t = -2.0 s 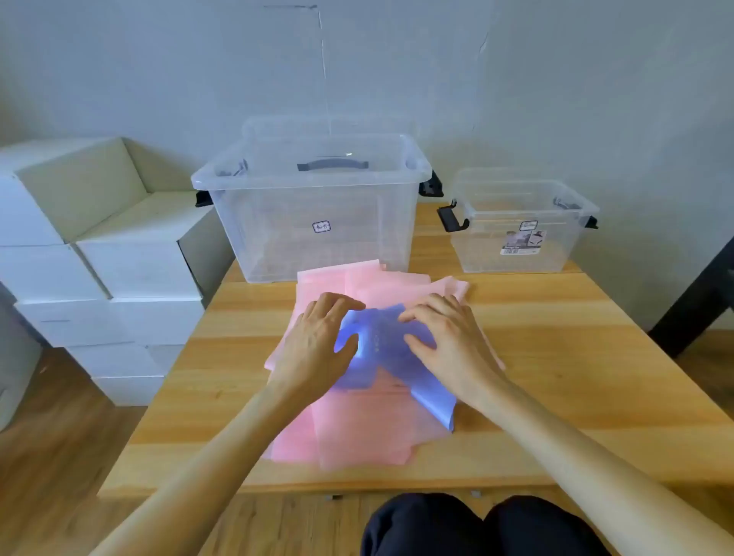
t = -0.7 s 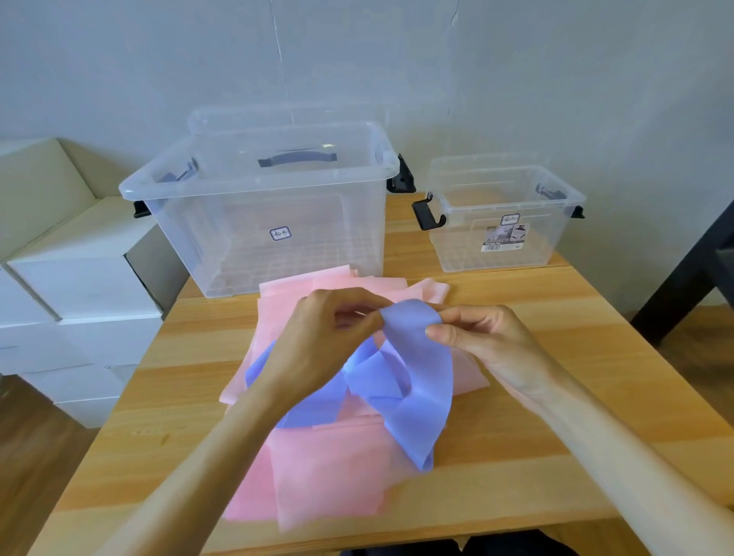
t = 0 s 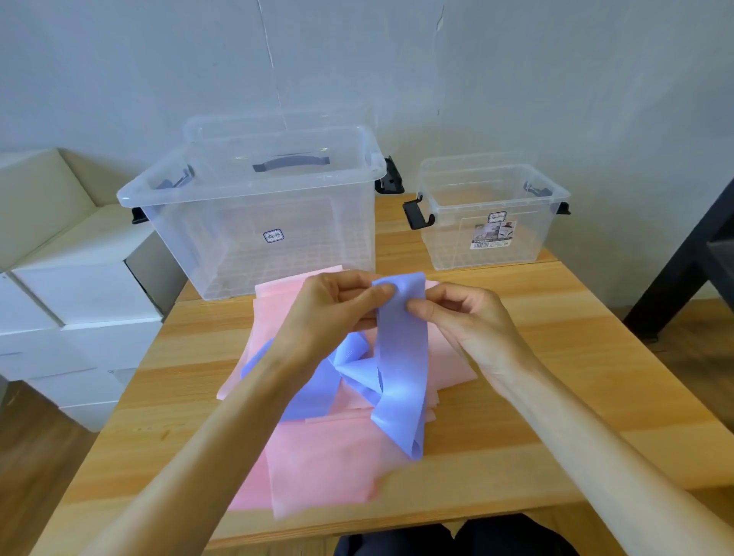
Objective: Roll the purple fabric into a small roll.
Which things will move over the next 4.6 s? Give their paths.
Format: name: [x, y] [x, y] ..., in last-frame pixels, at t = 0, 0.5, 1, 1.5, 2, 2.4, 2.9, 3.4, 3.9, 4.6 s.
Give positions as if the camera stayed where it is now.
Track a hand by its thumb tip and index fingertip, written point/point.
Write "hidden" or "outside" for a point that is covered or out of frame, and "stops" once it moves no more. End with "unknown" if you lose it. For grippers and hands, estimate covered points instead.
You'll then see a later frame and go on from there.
purple fabric band: [403, 361] [440, 253] [416, 302] [455, 328] [552, 345] [571, 358] [570, 362] [561, 354] stops
left hand: [385, 290]/[390, 295] [420, 162]/[434, 171] [349, 201]/[357, 211] [376, 230]/[387, 236] [484, 246]/[488, 250] [507, 267]/[512, 261] [507, 272]/[514, 269] [498, 273]/[500, 276] [447, 284]/[456, 280] [281, 343]/[298, 334]
right hand: [409, 307]/[411, 308] [428, 346]/[425, 335] [463, 399]/[469, 406] [510, 412]/[526, 408] [620, 418]/[630, 423] [626, 428]/[642, 436] [637, 438]/[622, 437] [626, 437]/[617, 438] [565, 417]/[559, 418] [359, 379]/[355, 379]

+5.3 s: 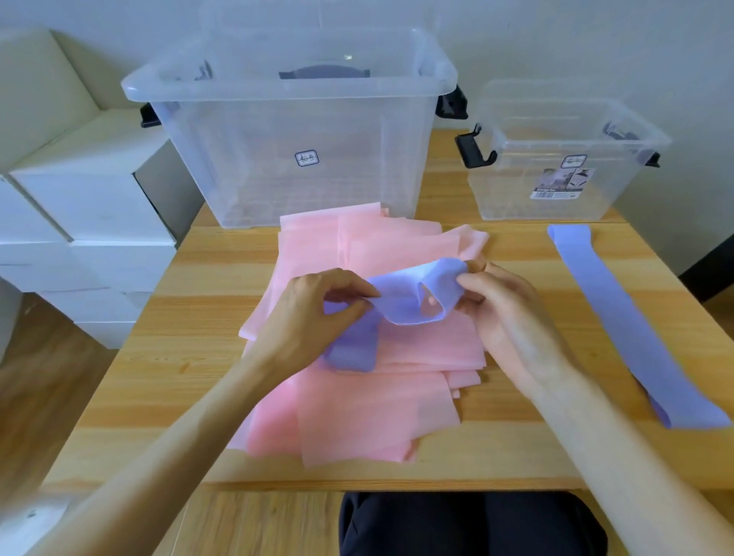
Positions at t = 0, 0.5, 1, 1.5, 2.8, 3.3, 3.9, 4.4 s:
purple fabric band with white print: [384, 304] [419, 341] [432, 331] [442, 261] [522, 276] [559, 316] [565, 329] [562, 329]
left hand: [361, 303]/[375, 290] [401, 341]/[412, 339] [465, 278]/[457, 270] [521, 150]/[506, 169] [481, 89]/[477, 113] [520, 190]/[518, 201] [533, 228]/[534, 219] [532, 230]/[533, 216]
right hand: [455, 280]/[448, 284] [489, 272]/[476, 251] [503, 264]/[494, 253] [476, 286]/[479, 269] [570, 406]/[568, 404] [618, 420]/[623, 446] [631, 424]/[622, 400] [624, 420]/[611, 426]

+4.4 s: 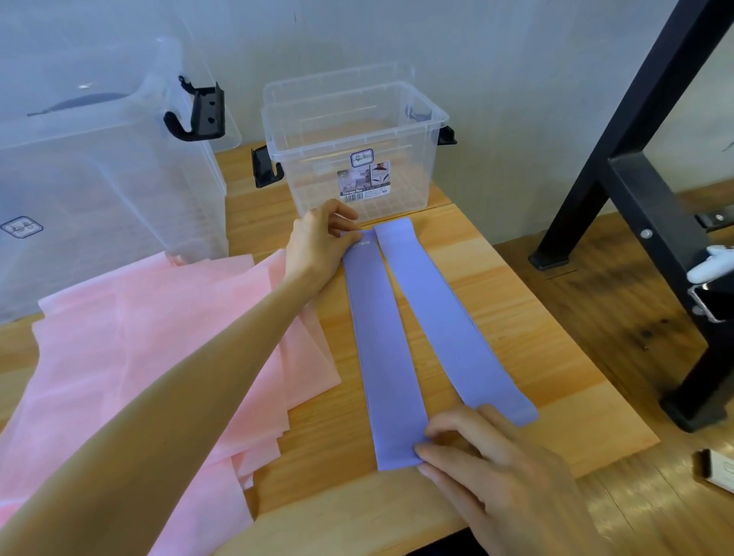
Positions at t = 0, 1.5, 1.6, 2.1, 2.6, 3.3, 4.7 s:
purple fabric band with white print: [384, 346] [373, 356] [373, 356] [371, 353] stops
left hand: [357, 235]/[353, 221] [396, 484]/[398, 482] [373, 477]/[375, 476] [377, 466]/[379, 473] [382, 455]/[373, 473] [378, 470]/[387, 460] [384, 458]/[380, 449]
right hand: [425, 456]/[423, 461] [421, 453]/[421, 457] [420, 453]/[425, 458] [418, 449]/[429, 456] [414, 450]/[430, 457] [413, 460]/[420, 455] [415, 441]/[416, 440]

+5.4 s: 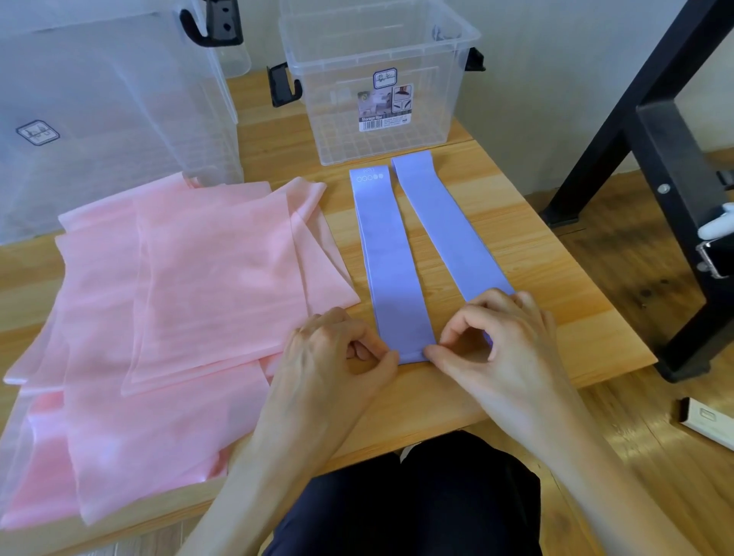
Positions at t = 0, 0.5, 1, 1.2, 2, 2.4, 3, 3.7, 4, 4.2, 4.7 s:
purple fabric band with white print: [391, 264] [389, 262] [389, 260] [390, 260] [392, 261] [385, 274] [383, 278] stops
left hand: [393, 355]/[387, 366] [393, 353]/[392, 352] [390, 350]/[393, 344] [384, 350]/[391, 347] [380, 339]/[385, 342] [384, 357]/[386, 345] [387, 365]/[385, 365] [386, 360]/[386, 359] [380, 362]/[372, 349] [374, 350]/[378, 336] [378, 349]/[389, 344]
right hand: [419, 350]/[440, 352] [423, 342]/[430, 348] [418, 340]/[427, 345] [419, 339]/[425, 346] [421, 343]/[424, 347] [422, 348]/[424, 356] [418, 355]/[420, 363] [413, 361]/[419, 362] [420, 350]/[417, 360] [422, 348]/[421, 362] [416, 357]/[415, 360]

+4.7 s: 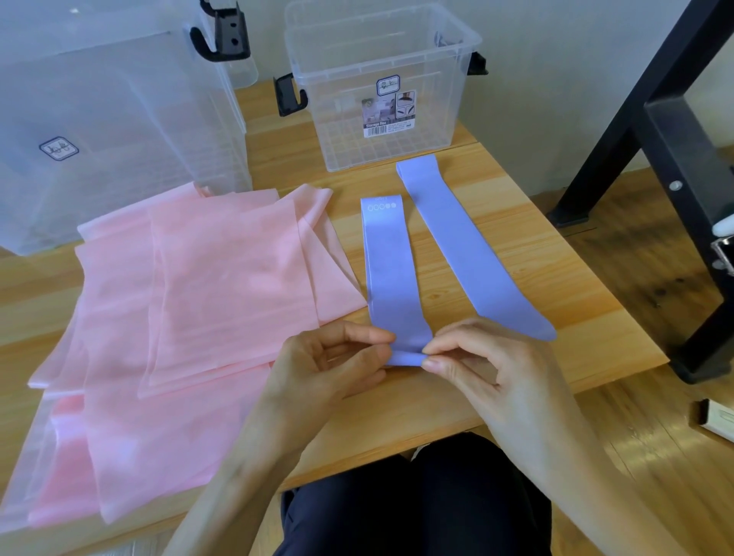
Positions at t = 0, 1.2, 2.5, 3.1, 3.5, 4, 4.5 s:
purple fabric band with white print: [393, 283] [398, 290] [396, 292] stops
left hand: [386, 351]/[396, 346] [391, 356]/[405, 345] [391, 345]/[401, 334] [398, 352]/[403, 337] [394, 346]/[403, 335] [393, 344]/[400, 331] [387, 342]/[399, 318]
right hand: [423, 358]/[423, 362] [414, 328]/[420, 318] [418, 351]/[421, 351] [417, 355]/[419, 353] [424, 346]/[422, 347] [424, 350]/[424, 341] [432, 333]/[432, 303]

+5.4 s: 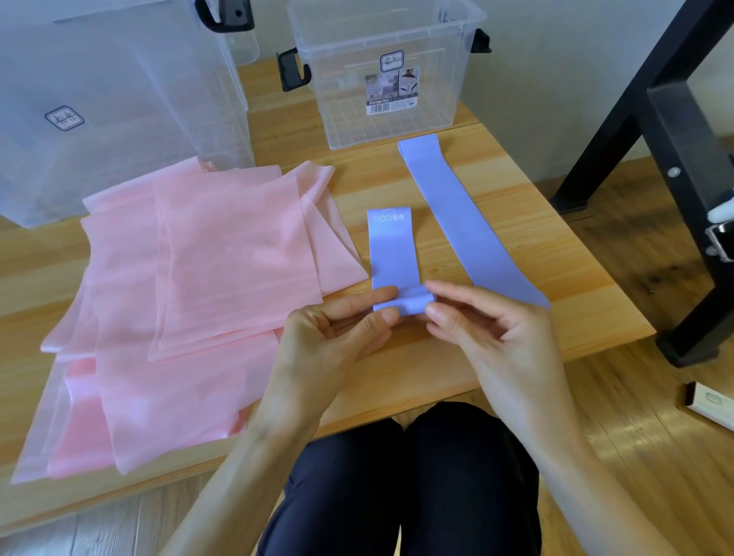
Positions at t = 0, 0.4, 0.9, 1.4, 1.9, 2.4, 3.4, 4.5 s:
purple fabric band with white print: [397, 266] [396, 275] [397, 282] [399, 284] [399, 288] [397, 286] [401, 285] [413, 294]
left hand: [395, 310]/[398, 286] [387, 310]/[398, 297] [394, 306]/[403, 303] [393, 309]/[401, 298] [401, 322]/[406, 301] [390, 309]/[399, 299] [396, 308]/[401, 289] [404, 325]/[414, 303]
right hand: [431, 308]/[427, 283] [425, 316]/[421, 299] [428, 309]/[430, 299] [414, 329]/[412, 307] [421, 327]/[411, 317] [418, 320]/[421, 311] [425, 316]/[432, 297] [427, 298]/[440, 285]

